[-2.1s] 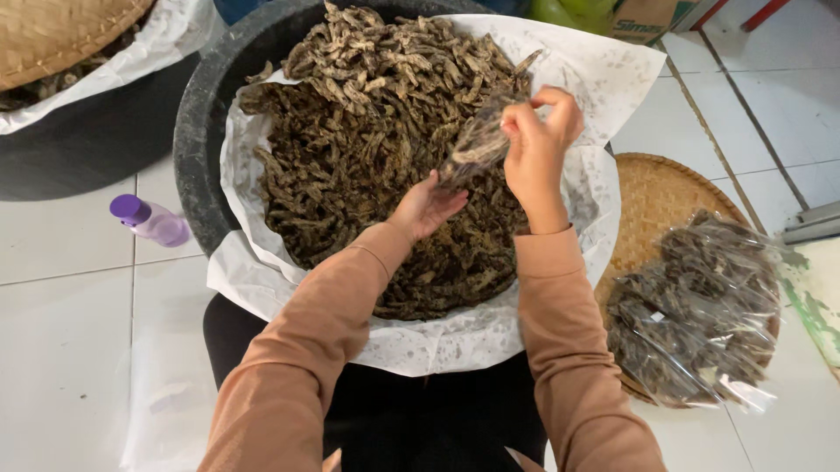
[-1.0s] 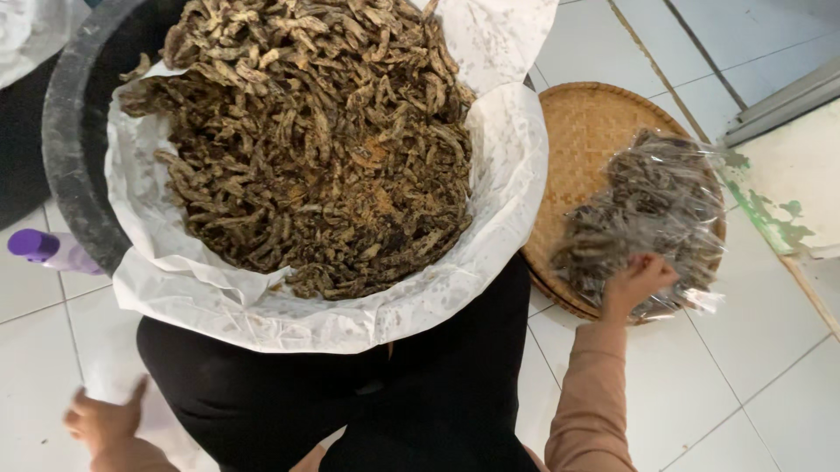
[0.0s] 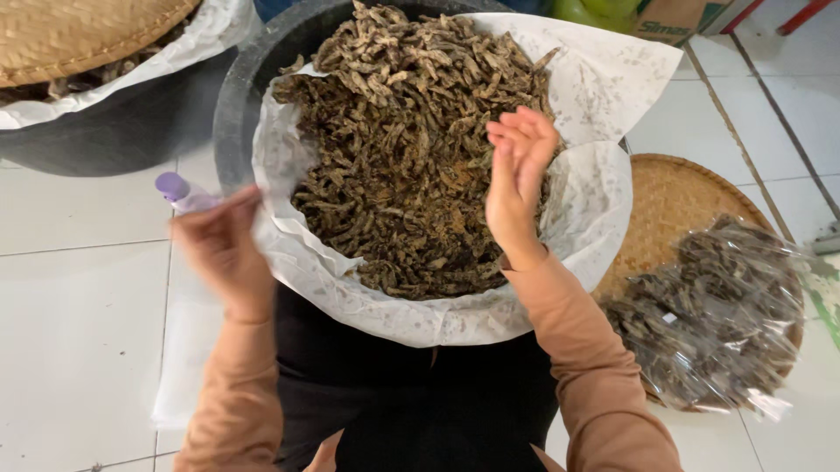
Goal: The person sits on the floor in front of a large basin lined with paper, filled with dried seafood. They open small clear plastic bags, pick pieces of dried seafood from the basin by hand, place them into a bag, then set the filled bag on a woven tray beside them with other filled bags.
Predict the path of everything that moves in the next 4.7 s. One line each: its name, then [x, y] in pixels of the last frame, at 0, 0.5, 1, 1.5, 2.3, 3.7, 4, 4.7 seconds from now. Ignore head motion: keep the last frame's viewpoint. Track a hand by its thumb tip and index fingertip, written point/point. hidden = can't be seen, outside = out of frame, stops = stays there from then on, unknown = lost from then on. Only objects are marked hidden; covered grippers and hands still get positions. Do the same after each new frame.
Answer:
small clear plastic bag: [203, 164] [492, 160] [462, 143] [395, 88] [444, 82] [413, 115] [400, 106] [381, 108]
handful of dried seafood: hidden hidden hidden hidden hidden hidden [329, 200] [507, 80]
left hand: [242, 218]/[224, 219] [481, 156]/[484, 128] [425, 112]/[429, 134] [421, 110]/[409, 121] [462, 148]/[476, 107] [327, 90]/[348, 99] [320, 94]/[341, 109] [312, 109]/[335, 116]
right hand: [512, 140]/[527, 114] [525, 106]/[536, 86] [500, 113]/[516, 97] [426, 149]/[424, 116] [466, 126]/[472, 82] [307, 210]/[299, 185] [330, 244]/[317, 220] [499, 99]/[512, 47]

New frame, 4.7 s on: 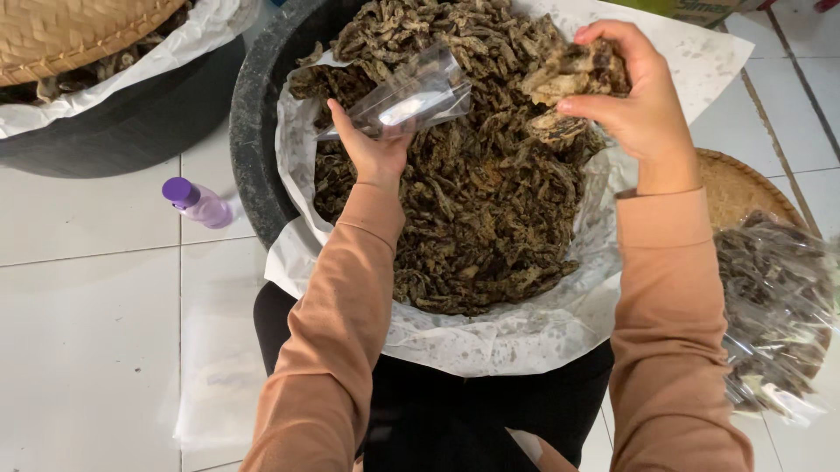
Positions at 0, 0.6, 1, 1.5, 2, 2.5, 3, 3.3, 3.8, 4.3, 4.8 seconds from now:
small clear plastic bag: [407, 101] [421, 98] [419, 93] [419, 110] [424, 96] [417, 90] [417, 91] [378, 98] [363, 97] [399, 88] [400, 114]
handful of dried seafood: [574, 84] [501, 34] [507, 37] [476, 74] [476, 49] [411, 97] [414, 96] [367, 97] [353, 97] hidden hidden
dried seafood piece: hidden hidden hidden hidden hidden hidden hidden [434, 161] [489, 79] [425, 105] hidden
left hand: [334, 105]/[354, 108] [345, 111]/[388, 106] [346, 107]/[395, 100] [345, 116]/[403, 101] [339, 116]/[391, 100] [335, 115]/[392, 90] [332, 112]/[393, 91] [298, 102]/[350, 58] [279, 107]/[320, 62] [337, 81]/[371, 58] [368, 100]/[391, 92]
right hand: [560, 105]/[584, 47] [479, 57]/[511, 2] [501, 52]/outside [465, 109]/[453, 47] [482, 70]/[492, 29] [477, 102]/[481, 68] [440, 79]/[448, 46] [454, 178]/[451, 156] [505, 122]/[503, 103] [458, 147]/[456, 135] [443, 155]/[415, 128]

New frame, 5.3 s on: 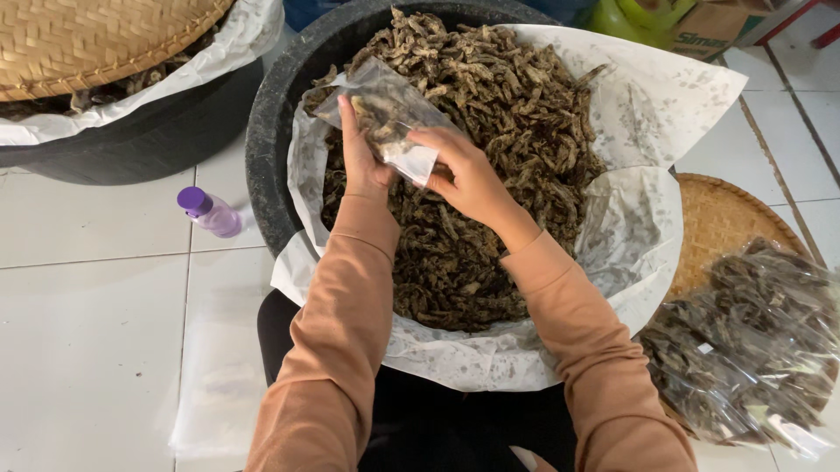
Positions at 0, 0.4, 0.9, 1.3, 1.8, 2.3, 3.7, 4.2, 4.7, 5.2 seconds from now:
small clear plastic bag: [387, 119] [373, 114] [370, 110] [366, 111] [383, 115] [369, 109] [378, 99] [381, 104] [396, 106] [410, 115]
dried seafood piece: hidden hidden hidden [425, 118] [389, 97] hidden hidden hidden hidden hidden
dried seafood piece: hidden hidden hidden hidden hidden [447, 84] [422, 97] hidden hidden hidden
left hand: [354, 101]/[386, 95] [338, 96]/[370, 92] [326, 93]/[345, 81] [319, 107]/[339, 89] [337, 108]/[366, 93] [309, 109]/[334, 88] [326, 120]/[349, 96] [368, 97]/[381, 89] [370, 101]/[381, 92] [393, 107]/[407, 102]
right hand: [423, 175]/[417, 138] [397, 165]/[395, 157] [447, 176]/[437, 166] [456, 140]/[468, 147] [447, 112]/[436, 96] [439, 89]/[443, 73] [442, 120]/[439, 110] [417, 124]/[396, 98] [448, 162]/[462, 142] [507, 120]/[512, 115]

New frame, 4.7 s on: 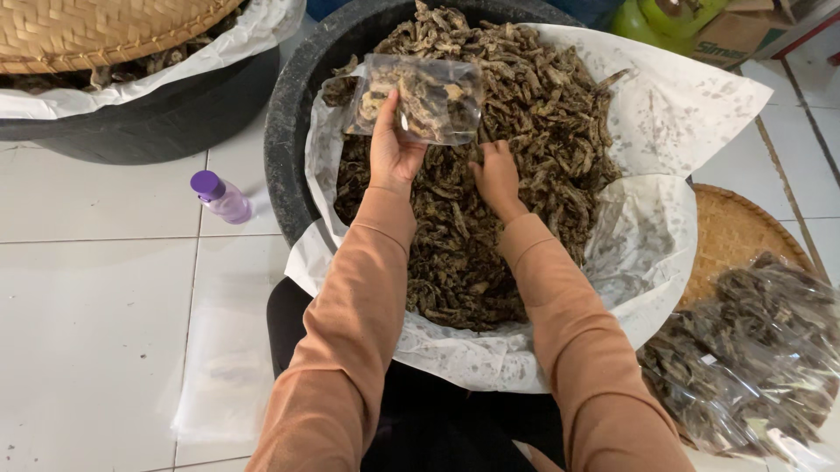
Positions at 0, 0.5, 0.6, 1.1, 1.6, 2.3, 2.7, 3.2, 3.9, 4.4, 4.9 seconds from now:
small clear plastic bag: [417, 100] [431, 110] [452, 118] [514, 144] [728, 243] [680, 370] [677, 380] [718, 384] stops
small clear plastic bag: hidden hidden hidden hidden hidden hidden hidden [248, 144] [463, 92] [488, 100] [573, 105]
left hand: [390, 93]/[401, 85] [413, 101]/[426, 96] [433, 108]/[445, 106] [518, 160]/[532, 152] [572, 271]/[586, 221] [234, 309]/[156, 318] [188, 331]/[179, 335] [235, 164]/[231, 165] [440, 117]/[448, 121] [526, 156]/[546, 107] [550, 182]/[570, 136]
right hand: [464, 159]/[478, 140] [532, 121]/[539, 115] [532, 143]/[536, 139] [540, 212]/[547, 181] [704, 317]/[746, 280] [684, 397]/[690, 361] [705, 387]/[685, 375] [782, 287]/[784, 290] [508, 174]/[501, 159] [529, 167]/[540, 120] [559, 168]/[585, 99]

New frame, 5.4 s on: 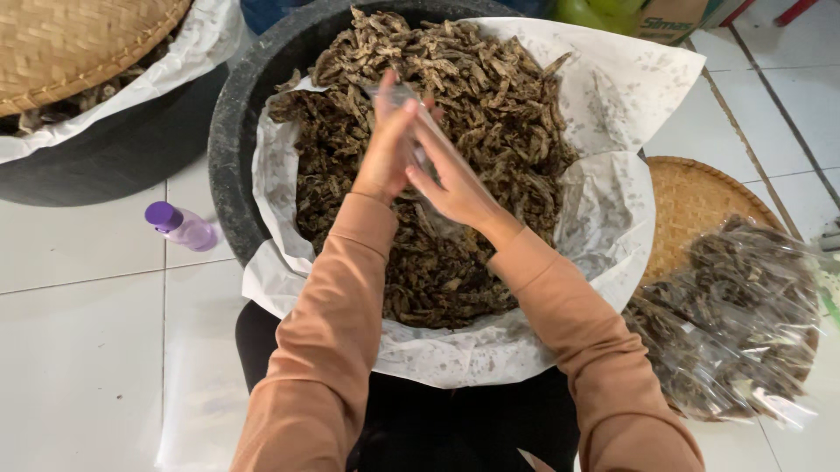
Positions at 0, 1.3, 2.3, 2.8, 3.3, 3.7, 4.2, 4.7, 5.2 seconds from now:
small clear plastic bag: [420, 147] [372, 111] [390, 128] [396, 115] [398, 119] [389, 109] [391, 108] [386, 124] [377, 101]
handful of dried seafood: hidden [505, 93] [483, 120] [448, 64] [450, 83] [433, 70] [396, 113] hidden hidden
left hand: [412, 105]/[385, 73] [286, 128]/[337, 130] [313, 125]/[360, 143] [330, 120]/[374, 123] [328, 120]/[375, 123] [315, 122]/[365, 115] [309, 129]/[363, 119] [308, 117]/[357, 95] [329, 96]/[361, 86]
right hand: [410, 172]/[410, 119] [503, 111]/[499, 72] [524, 119]/[477, 118] [452, 81]/[440, 35] [440, 79]/[449, 50] [448, 61]/[443, 30] [439, 83]/[451, 72] [437, 130]/[437, 119] [395, 164]/[383, 129]

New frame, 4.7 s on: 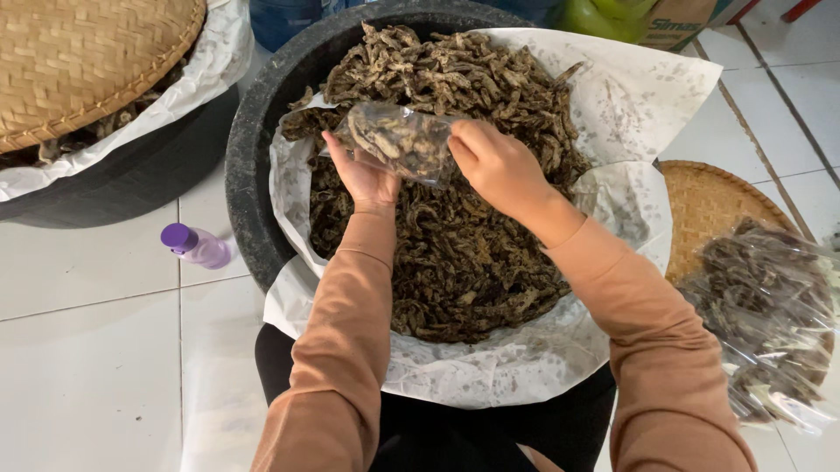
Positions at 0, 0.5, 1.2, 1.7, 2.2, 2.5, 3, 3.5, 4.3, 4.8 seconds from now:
small clear plastic bag: [400, 142] [392, 119] [347, 124] [354, 131] [368, 133] [402, 142] [409, 144] [382, 135] [399, 140] [382, 137]
dried seafood piece: hidden hidden hidden hidden hidden hidden hidden hidden [445, 125] [431, 149]
left hand: [322, 135]/[369, 110] [343, 114]/[373, 102] [275, 111]/[303, 86] [317, 120]/[339, 106] [321, 125]/[340, 110] [369, 129]/[392, 119] [392, 127]/[414, 125] [336, 123]/[360, 113] [368, 130]/[392, 123] [333, 130]/[358, 122]
right hand: [455, 150]/[454, 139] [412, 184]/[401, 150] [390, 200]/[370, 151] [396, 147]/[378, 120] [444, 142]/[458, 124] [436, 149]/[453, 148] [440, 166]/[411, 150] [428, 217]/[419, 203] [444, 155]/[449, 146] [466, 149]/[456, 140]

